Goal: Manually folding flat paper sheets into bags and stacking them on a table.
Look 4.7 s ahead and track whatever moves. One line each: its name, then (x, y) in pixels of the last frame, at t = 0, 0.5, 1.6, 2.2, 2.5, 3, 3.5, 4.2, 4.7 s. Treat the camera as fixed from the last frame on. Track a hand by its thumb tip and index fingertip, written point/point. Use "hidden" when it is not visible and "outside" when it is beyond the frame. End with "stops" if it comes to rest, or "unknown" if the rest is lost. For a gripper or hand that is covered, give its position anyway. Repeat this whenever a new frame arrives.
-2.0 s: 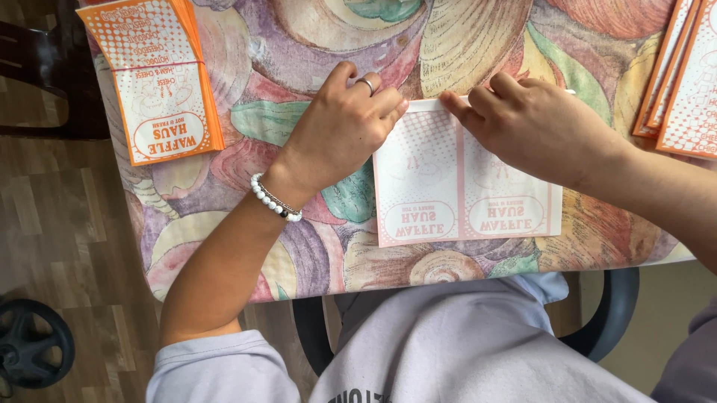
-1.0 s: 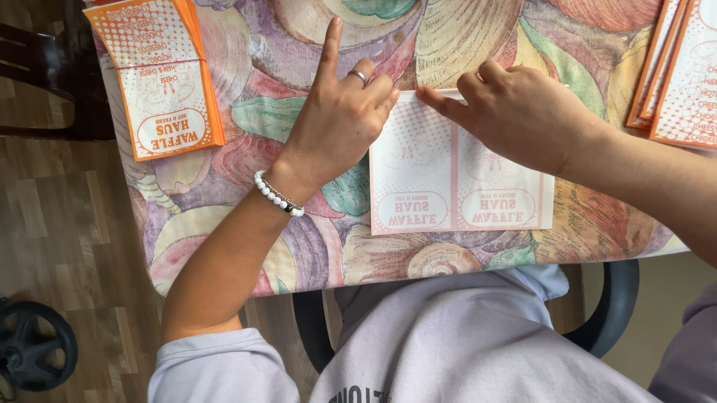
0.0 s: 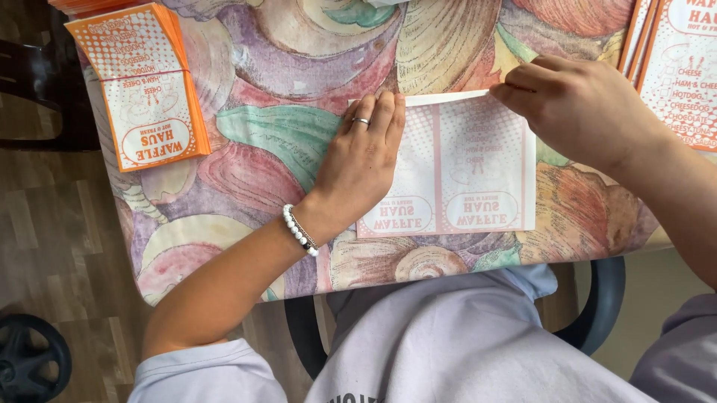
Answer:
left hand: (383, 137)/(400, 95) (385, 135)/(406, 94) (395, 139)/(425, 91) (400, 137)/(443, 94) (409, 135)/(440, 91) (412, 133)/(454, 92) (386, 140)/(433, 88) (373, 119)/(389, 93) (376, 116)/(411, 90)
right hand: (523, 90)/(498, 92) (523, 115)/(481, 99) (503, 108)/(467, 90) (501, 111)/(482, 90) (527, 101)/(518, 94) (517, 107)/(483, 89) (516, 98)/(510, 90) (496, 110)/(480, 102) (435, 112)/(423, 102)

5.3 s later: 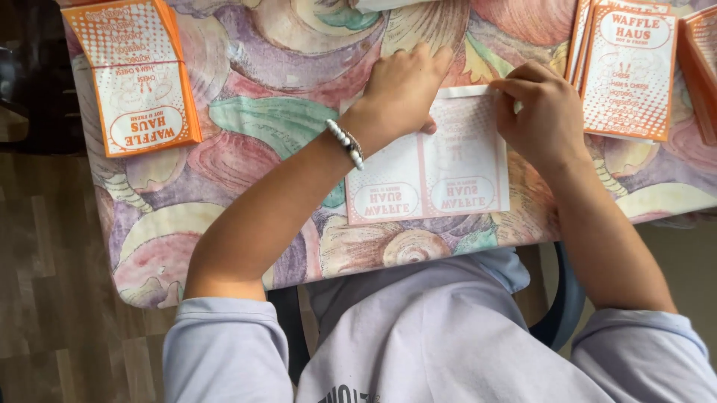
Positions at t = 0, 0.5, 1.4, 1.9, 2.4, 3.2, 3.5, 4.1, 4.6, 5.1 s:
orange and white Waffle Haus paper sheet: (425, 153) (524, 59) (462, 153) (410, 168) (410, 166) (408, 167) (409, 167) (408, 166) (415, 167) (414, 168)
left hand: (431, 137)/(435, 66) (437, 92)/(414, 102) (419, 169)/(419, 147) (342, 135)/(340, 108) (344, 140)/(341, 97) (344, 140)/(340, 96) (345, 141)/(339, 96) (337, 133)/(348, 86) (360, 127)/(365, 96) (356, 132)/(365, 90)
right hand: (509, 86)/(492, 84) (603, 113)/(589, 4) (396, 33)/(400, 45) (346, 89)/(343, 86) (349, 92)/(346, 88) (360, 99)/(372, 106) (360, 97)/(376, 109) (378, 102)/(368, 108) (475, 76)/(447, 85) (457, 95)/(444, 94)

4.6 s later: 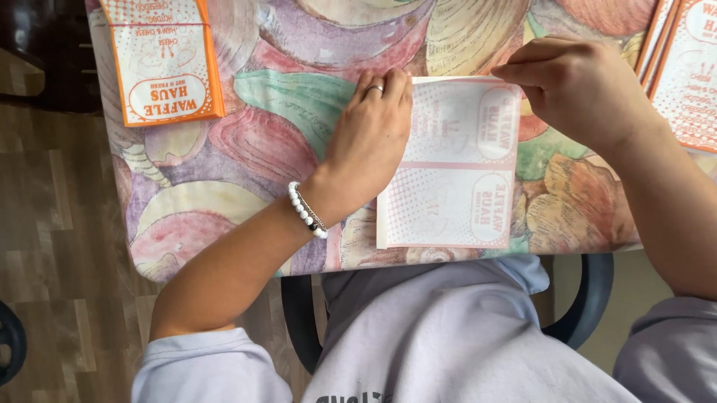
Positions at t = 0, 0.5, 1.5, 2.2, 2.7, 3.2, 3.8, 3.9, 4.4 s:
left hand: (397, 114)/(406, 81) (391, 120)/(407, 75) (395, 123)/(414, 76) (408, 119)/(433, 75) (419, 114)/(442, 77) (409, 112)/(452, 80) (408, 108)/(440, 82) (411, 108)/(441, 82) (418, 114)/(444, 78)
right hand: (532, 67)/(498, 75) (508, 88)/(493, 85) (503, 94)/(505, 99) (496, 95)/(494, 95) (508, 97)/(504, 99) (514, 95)/(479, 85) (482, 136)/(486, 105) (474, 145)/(482, 110) (452, 214)/(450, 186)

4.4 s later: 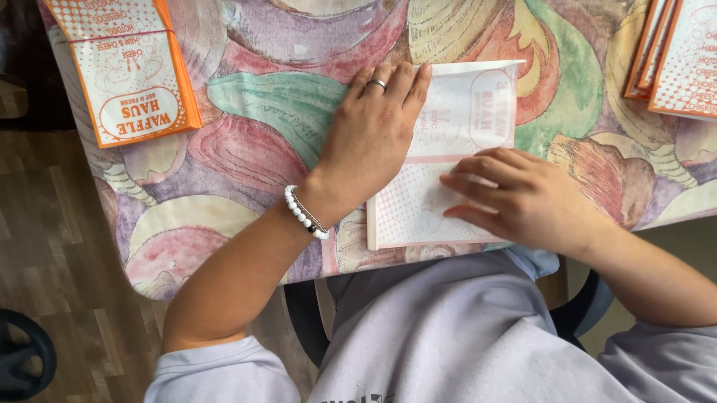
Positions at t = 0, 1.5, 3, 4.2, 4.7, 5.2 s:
orange and white Waffle Haus paper sheet: (441, 158) (442, 157) (440, 157) (511, 80) (501, 101) (497, 110)
left hand: (404, 107)/(428, 66) (409, 109)/(439, 64) (408, 118)/(407, 64) (425, 92)/(426, 74) (407, 73)/(417, 64) (413, 71)/(410, 49)
right hand: (447, 211)/(443, 182) (525, 67)/(528, 86) (526, 62)/(516, 57) (546, 81)/(566, 49) (555, 95)/(558, 58) (571, 80)/(557, 80)

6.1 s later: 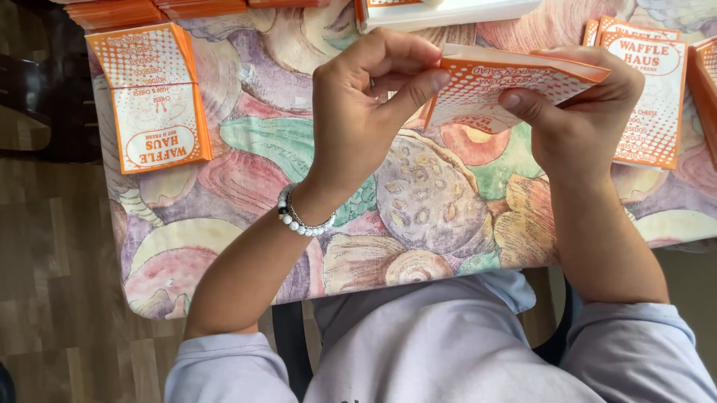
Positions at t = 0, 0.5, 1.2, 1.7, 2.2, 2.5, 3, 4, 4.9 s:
orange and white Waffle Haus paper sheet: (493, 90) (495, 94) (470, 108) (460, 100) (465, 114) (461, 135) (447, 86) (426, 152) (431, 151)
left hand: (448, 79)/(435, 53) (448, 79)/(447, 59) (436, 69)/(439, 59) (427, 73)/(431, 60) (428, 79)/(429, 78) (431, 84)/(432, 86) (394, 61)/(394, 56) (397, 188)/(404, 145) (390, 192)/(403, 140)
right hand: (500, 96)/(540, 66) (500, 95)/(532, 90) (510, 99)/(563, 52) (483, 128)/(517, 107) (528, 110)/(553, 66) (544, 106)/(558, 75) (389, 124)/(423, 104) (441, 184)/(437, 189) (495, 172)/(474, 172)

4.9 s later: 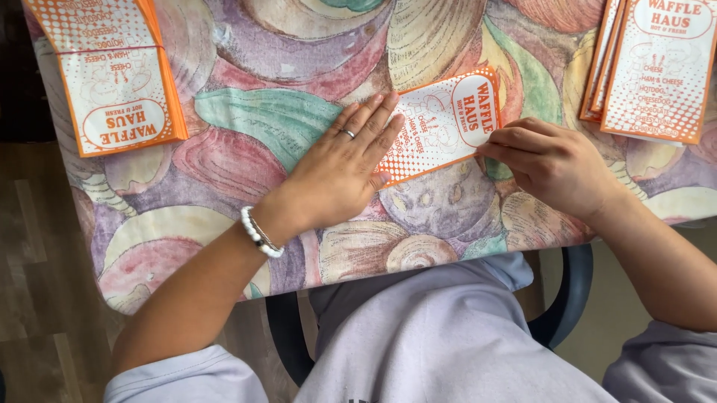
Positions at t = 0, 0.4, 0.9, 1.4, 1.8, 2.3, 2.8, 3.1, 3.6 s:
orange and white Waffle Haus paper sheet: (435, 127) (432, 129) (432, 128) (432, 126) (428, 127) (429, 130) (428, 123) (568, 34) outside
left hand: (389, 173)/(403, 115) (385, 173)/(400, 117) (390, 178)/(400, 110) (384, 177)/(397, 111) (394, 181)/(400, 112) (387, 116)/(377, 105) (372, 112)/(362, 116) (498, 71)/(484, 61) outside
right hand: (504, 149)/(481, 149) (504, 143)/(482, 150) (466, 131)/(443, 107) (501, 72)/(480, 76) (462, 163)/(451, 156) (464, 162)/(455, 152) (631, 58)/(624, 76) (487, 139)/(517, 111) (712, 78)/(700, 110)

